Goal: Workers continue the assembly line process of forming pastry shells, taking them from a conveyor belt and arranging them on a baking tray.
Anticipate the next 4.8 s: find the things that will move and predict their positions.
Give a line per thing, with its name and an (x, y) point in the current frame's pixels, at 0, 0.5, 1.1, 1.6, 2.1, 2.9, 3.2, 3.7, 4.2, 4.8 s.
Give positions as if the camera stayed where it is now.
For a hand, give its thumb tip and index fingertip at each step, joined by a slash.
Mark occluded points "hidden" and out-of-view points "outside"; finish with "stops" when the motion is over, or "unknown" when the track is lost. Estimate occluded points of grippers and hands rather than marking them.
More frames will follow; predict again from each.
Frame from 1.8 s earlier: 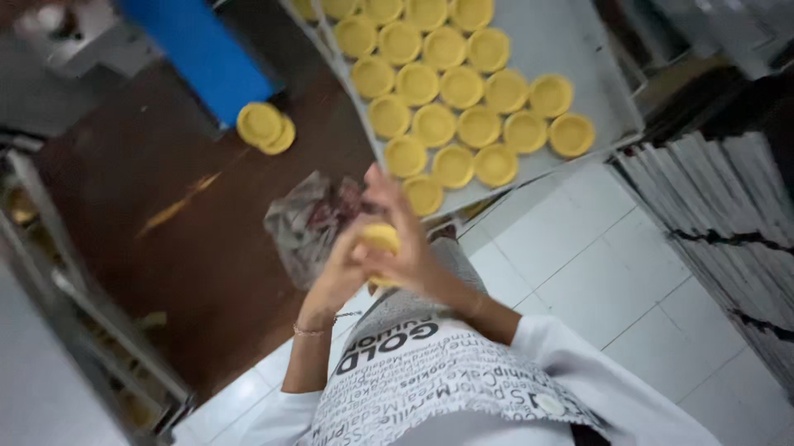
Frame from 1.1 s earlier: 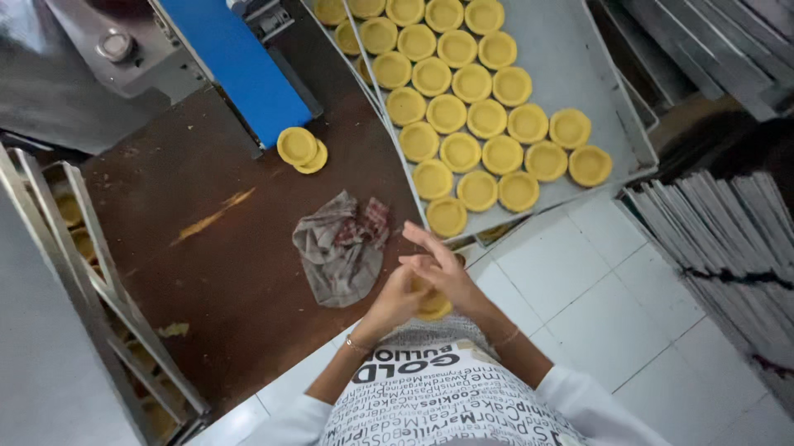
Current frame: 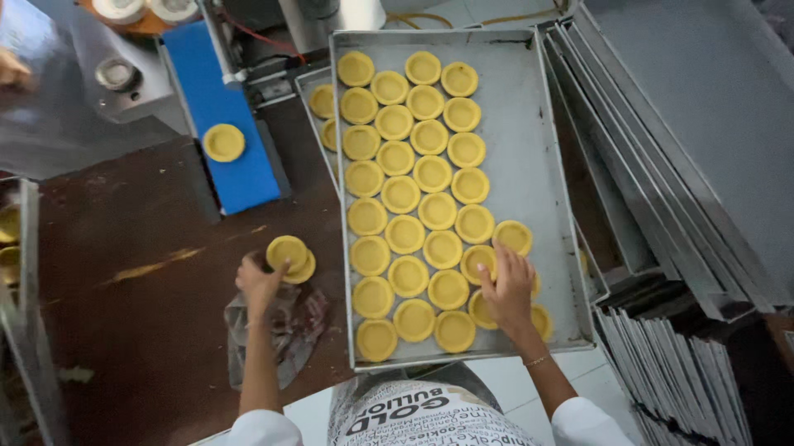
yellow pastry shell: (287, 255) (269, 293) outside (436, 304) (521, 188) (507, 199) stops
yellow pastry shell: (300, 266) (300, 266) (300, 266) (300, 266) (293, 258) (301, 444) outside (485, 214) (515, 152) (502, 164)
yellow pastry shell: hidden hidden hidden hidden hidden (2, 294) (2, 294) (2, 294) (253, 203) (198, 376)
left hand: (291, 268)/(261, 262) (274, 295)/(267, 282) (341, 423)/(341, 383) (367, 294)/(356, 274) (292, 259)/(270, 257) (316, 437)/(318, 400) (329, 432)/(327, 409) (275, 255)/(242, 248) (268, 246)/(247, 255) (290, 306)/(306, 297)
right hand: (482, 271)/(497, 247) (345, 357)/(363, 318) (282, 404)/(309, 338) (442, 278)/(434, 264) (506, 202)/(527, 183) (262, 436)/(286, 359) (273, 418)/(291, 355) (501, 197)/(496, 192) (491, 173)/(509, 155) (364, 318)/(375, 287)

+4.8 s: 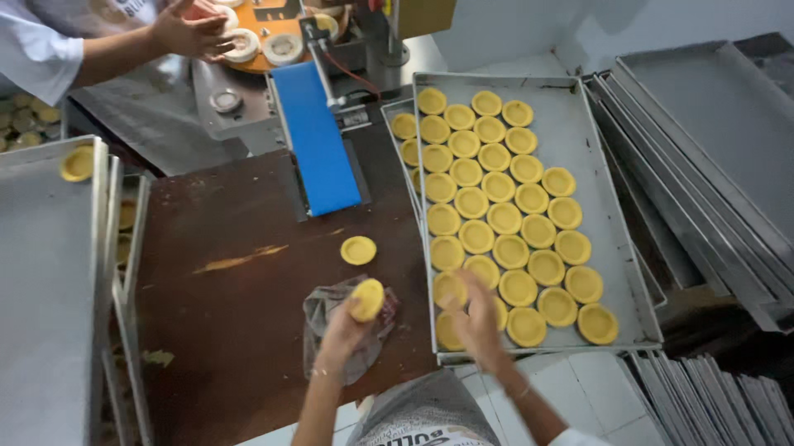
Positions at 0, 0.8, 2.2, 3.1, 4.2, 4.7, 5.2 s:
yellow pastry shell: (359, 250) (359, 250) (425, 268) (460, 316) (547, 127) stops
yellow pastry shell: (366, 300) (460, 396) (553, 154) stops
yellow pastry shell: hidden (355, 222) (355, 222) (355, 222) (356, 269) (399, 334) (435, 333)
left hand: (364, 303)/(377, 297) (433, 371)/(435, 352) (422, 276)/(419, 264) (465, 316)/(457, 285) (352, 278)/(354, 273) (406, 348)/(405, 334) (431, 328)/(434, 318)
right hand: (444, 308)/(454, 280) (419, 351)/(405, 332) (454, 270)/(453, 244) (459, 295)/(440, 275) (477, 220)/(462, 214) (398, 349)/(404, 300) (427, 296)/(410, 302)

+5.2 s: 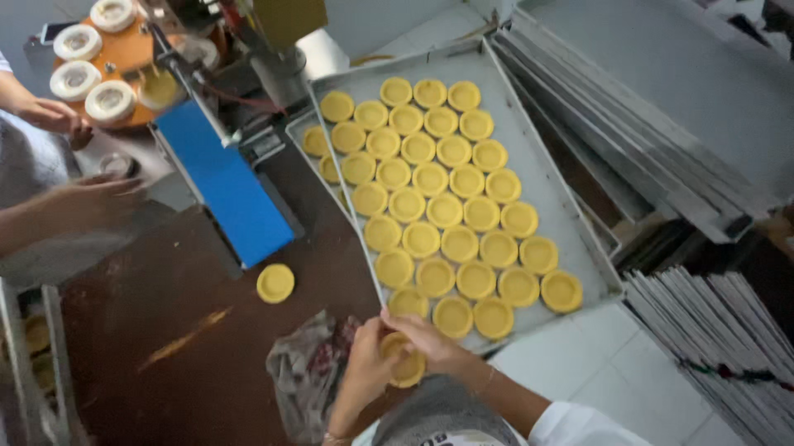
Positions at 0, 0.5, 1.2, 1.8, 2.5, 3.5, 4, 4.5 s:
yellow pastry shell: (402, 359) (458, 62) (449, 76) stops
yellow pastry shell: (275, 282) (274, 295) (315, 289) outside (563, 258) (575, 263) stops
left hand: (398, 352)/(400, 339) (269, 296)/(244, 327) (320, 298)/(312, 289) (431, 433)/(425, 396) (474, 297)/(465, 276) (302, 400)/(294, 391) outside (271, 413)/(273, 416)
right hand: (385, 321)/(372, 330) (479, 34)/(467, 42) (373, 246)/(374, 195) (372, 421)/(389, 330) (581, 244)/(571, 244) (406, 298)/(412, 261) (308, 412)/(304, 373) (313, 429)/(313, 391)

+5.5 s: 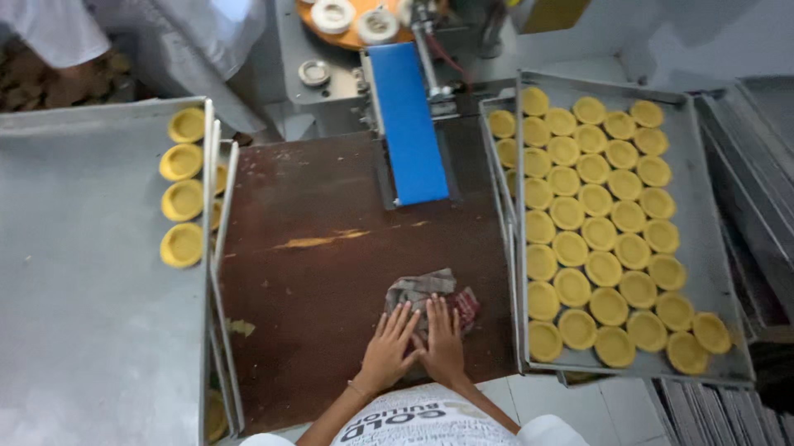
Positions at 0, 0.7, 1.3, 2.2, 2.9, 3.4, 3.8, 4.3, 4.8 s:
left hand: (430, 357)/(421, 318) (419, 346)/(421, 318) stops

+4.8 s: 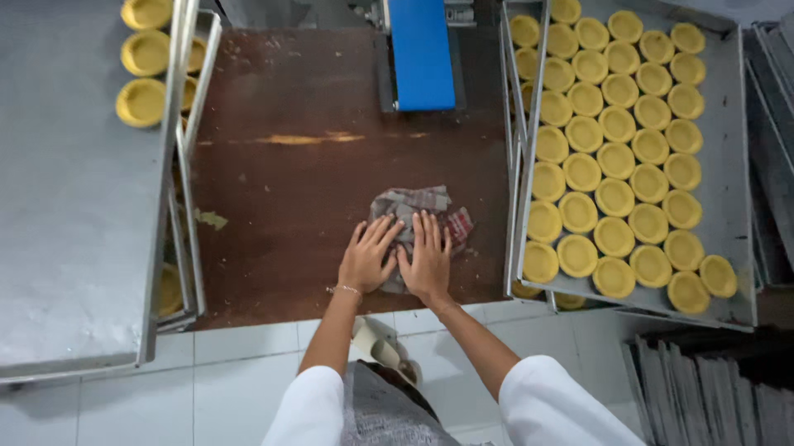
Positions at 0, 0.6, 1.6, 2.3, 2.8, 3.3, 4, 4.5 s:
left hand: (396, 260)/(405, 228) (395, 254)/(395, 220) (393, 249)/(385, 215) (392, 238)/(392, 216) (390, 208)/(389, 188) (394, 259)/(388, 218) (390, 247)/(385, 215) (388, 250)/(386, 219)
right hand: (401, 253)/(416, 221) (400, 253)/(413, 219) (398, 252)/(408, 220) (400, 254)/(413, 231) (399, 223)/(409, 199) (396, 261)/(405, 231) (395, 252)/(402, 222) (398, 254)/(404, 223)

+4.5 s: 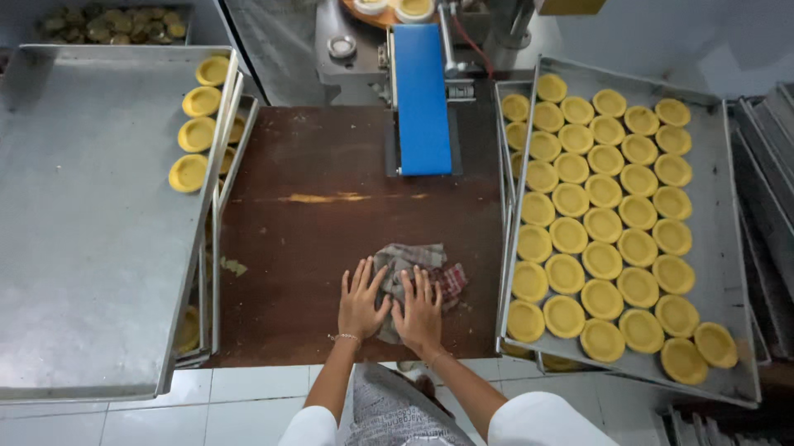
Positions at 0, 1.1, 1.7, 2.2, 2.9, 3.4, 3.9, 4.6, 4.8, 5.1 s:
yellow pastry shell: hidden (425, 111) (425, 111) (425, 111) (333, 95) outside hidden outside outside hidden
left hand: (389, 306)/(388, 277) (390, 304)/(386, 276) (389, 305)/(387, 277) (388, 308)/(387, 278) (375, 265)/(368, 255) (387, 264)/(385, 241) (393, 341)/(391, 307) (267, 387)/(269, 358) (165, 358)/(154, 320) outside
right hand: (397, 310)/(404, 281) (394, 309)/(402, 281) (394, 309)/(402, 282) (397, 306)/(403, 281) (402, 230)/(412, 221) (371, 225)/(392, 202) (355, 289)/(349, 267) (203, 357)/(200, 325) (119, 327)/(131, 303) (82, 284)/(102, 276)

